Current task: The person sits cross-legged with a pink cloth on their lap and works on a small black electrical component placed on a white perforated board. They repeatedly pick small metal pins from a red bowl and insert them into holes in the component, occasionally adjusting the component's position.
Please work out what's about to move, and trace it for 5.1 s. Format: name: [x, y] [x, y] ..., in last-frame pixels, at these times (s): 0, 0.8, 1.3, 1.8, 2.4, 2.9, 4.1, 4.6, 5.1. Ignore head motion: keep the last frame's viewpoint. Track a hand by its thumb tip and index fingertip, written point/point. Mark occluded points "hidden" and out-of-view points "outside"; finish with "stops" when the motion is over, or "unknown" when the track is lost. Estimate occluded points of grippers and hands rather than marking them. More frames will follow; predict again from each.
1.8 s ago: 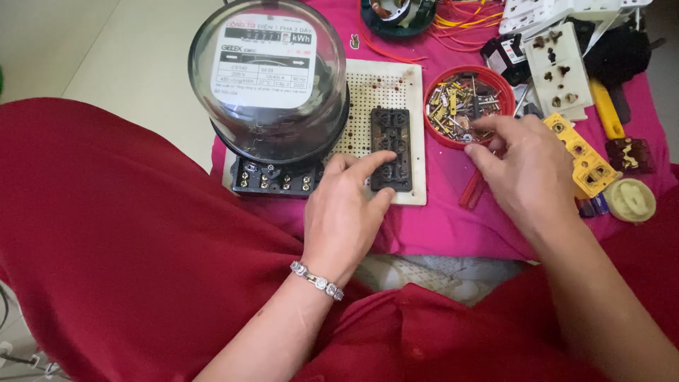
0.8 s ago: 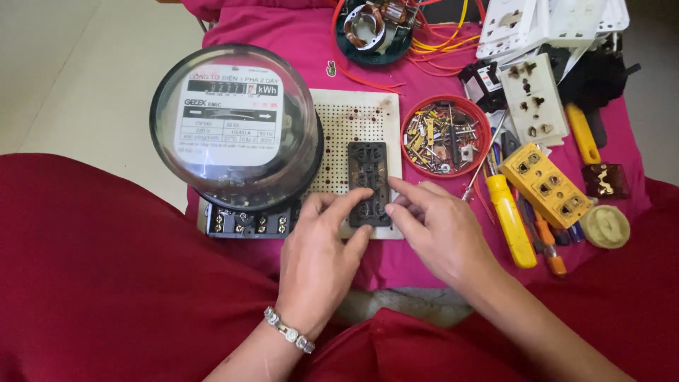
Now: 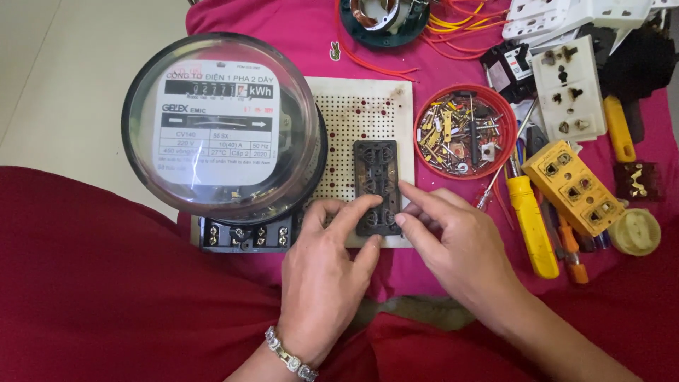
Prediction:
black rectangular socket block: [377, 188] [376, 191] [372, 195] [367, 197] [365, 198] [382, 194] [362, 201] stops
left hand: [372, 246]/[375, 201] [373, 249]/[374, 203] [354, 257]/[347, 199] [351, 259]/[344, 197] [348, 260]/[343, 197] [347, 260]/[363, 195] [348, 265]/[340, 220] [350, 266]/[339, 205] [350, 266]/[345, 201]
right hand: [406, 224]/[402, 188] [406, 224]/[405, 190] [410, 223]/[403, 193] [404, 234]/[390, 202] [405, 235]/[390, 204] [417, 227]/[407, 199] [407, 239]/[388, 204] stops

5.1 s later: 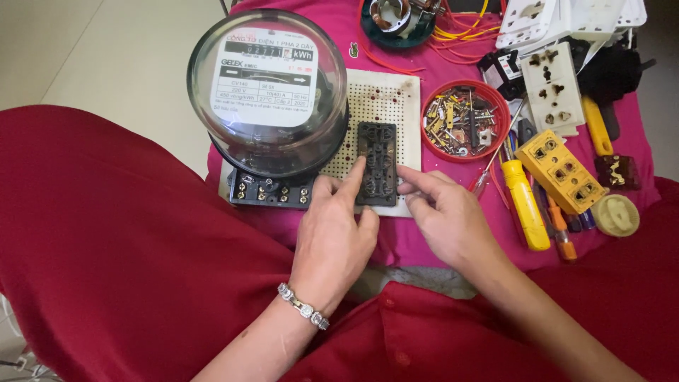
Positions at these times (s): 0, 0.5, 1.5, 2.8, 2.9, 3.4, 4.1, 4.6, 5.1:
left hand: [366, 215]/[363, 162] [374, 211]/[362, 161] [375, 210]/[362, 162] [376, 209]/[375, 161] [376, 209]/[375, 162] [374, 211]/[369, 156] [379, 206]/[371, 157] stops
right hand: [412, 204]/[395, 177] [412, 205]/[395, 178] [400, 213]/[397, 175] [399, 212]/[395, 175] [398, 213]/[394, 175] [402, 210]/[399, 172] stops

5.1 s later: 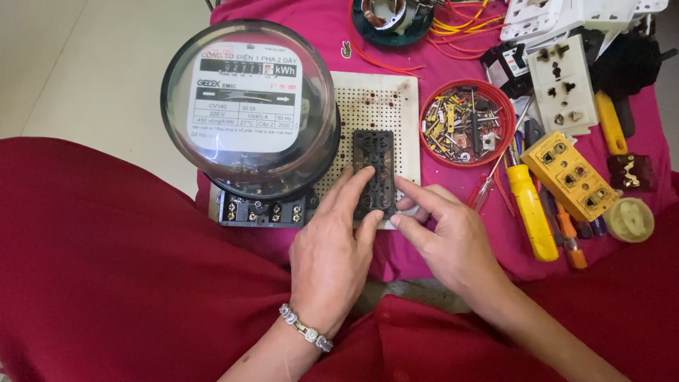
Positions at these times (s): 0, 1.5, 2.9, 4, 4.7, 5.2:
left hand: [374, 223]/[366, 170] [373, 222]/[365, 172] [373, 222]/[364, 173] [340, 230]/[339, 180] [342, 226]/[344, 187] [361, 226]/[343, 183]

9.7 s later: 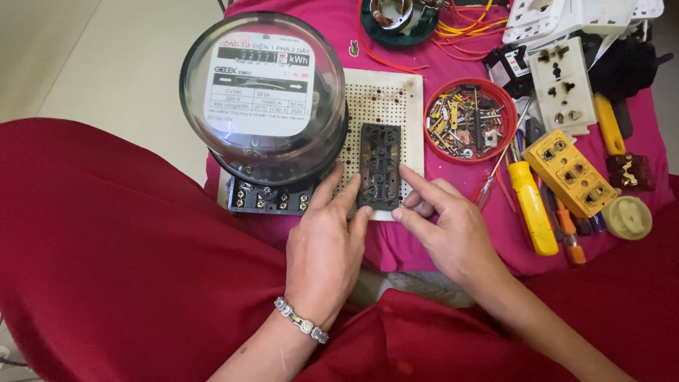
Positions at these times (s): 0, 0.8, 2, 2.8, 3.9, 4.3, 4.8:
left hand: [363, 219]/[354, 183] [364, 218]/[354, 183] [362, 219]/[350, 181] [358, 219]/[352, 185] [374, 216]/[375, 184] stops

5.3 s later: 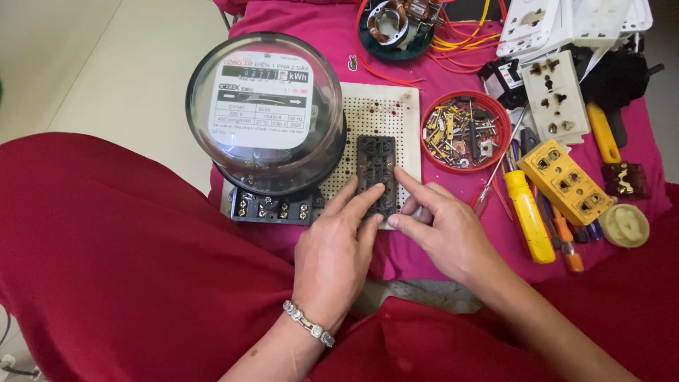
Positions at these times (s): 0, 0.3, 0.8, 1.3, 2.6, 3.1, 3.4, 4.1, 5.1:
left hand: [374, 223]/[375, 191] [377, 224]/[376, 190] [377, 224]/[375, 190] [358, 222]/[357, 177] [362, 230]/[352, 189] [359, 230]/[354, 184] [357, 235]/[350, 183] stops

